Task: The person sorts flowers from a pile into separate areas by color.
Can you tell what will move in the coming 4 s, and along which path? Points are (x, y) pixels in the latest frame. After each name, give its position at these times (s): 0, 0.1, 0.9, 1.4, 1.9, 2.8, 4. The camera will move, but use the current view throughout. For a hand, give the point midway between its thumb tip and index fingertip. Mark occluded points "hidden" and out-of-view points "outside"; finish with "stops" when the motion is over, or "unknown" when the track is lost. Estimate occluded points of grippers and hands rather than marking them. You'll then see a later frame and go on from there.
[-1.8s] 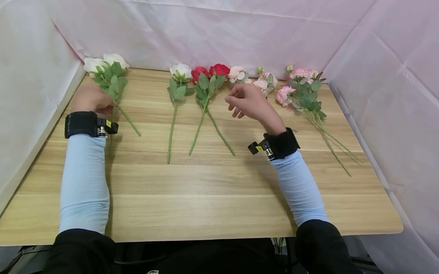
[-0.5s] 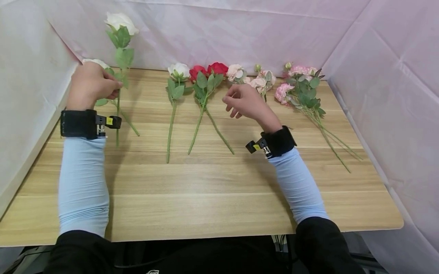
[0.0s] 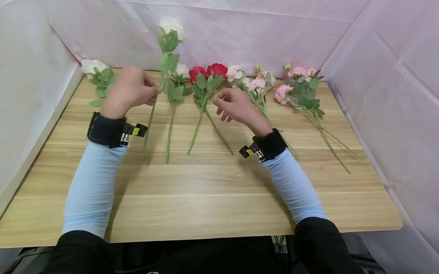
white rose: (163, 81) (173, 83) (210, 99) (210, 97) (213, 96) (163, 98) (161, 104)
left hand: (158, 91) (169, 96) (208, 113) (209, 115) (210, 110) (138, 66) (138, 67)
right hand: (213, 101) (212, 100) (212, 96) (211, 100) (212, 98) (160, 98) (166, 96)

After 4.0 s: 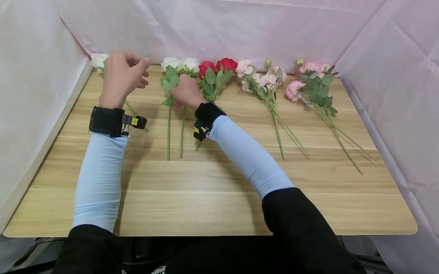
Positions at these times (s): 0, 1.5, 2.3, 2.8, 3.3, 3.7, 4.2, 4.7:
white rose: (117, 90) (117, 90) (117, 90) (116, 90) (119, 90) (120, 66) (148, 62) (216, 88)
left hand: (148, 62) (178, 88) (109, 96) (110, 96) (113, 91) (112, 76) (143, 78) (204, 99)
right hand: (175, 92) (238, 90) (236, 90) (235, 91) (233, 93) (234, 92) (232, 92) (219, 96)

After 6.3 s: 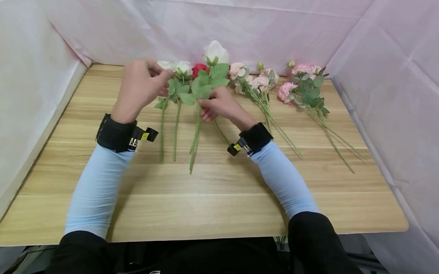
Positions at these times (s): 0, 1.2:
white rose: (203, 97) (171, 96)
left hand: (170, 75) (160, 71)
right hand: (198, 105) (171, 102)

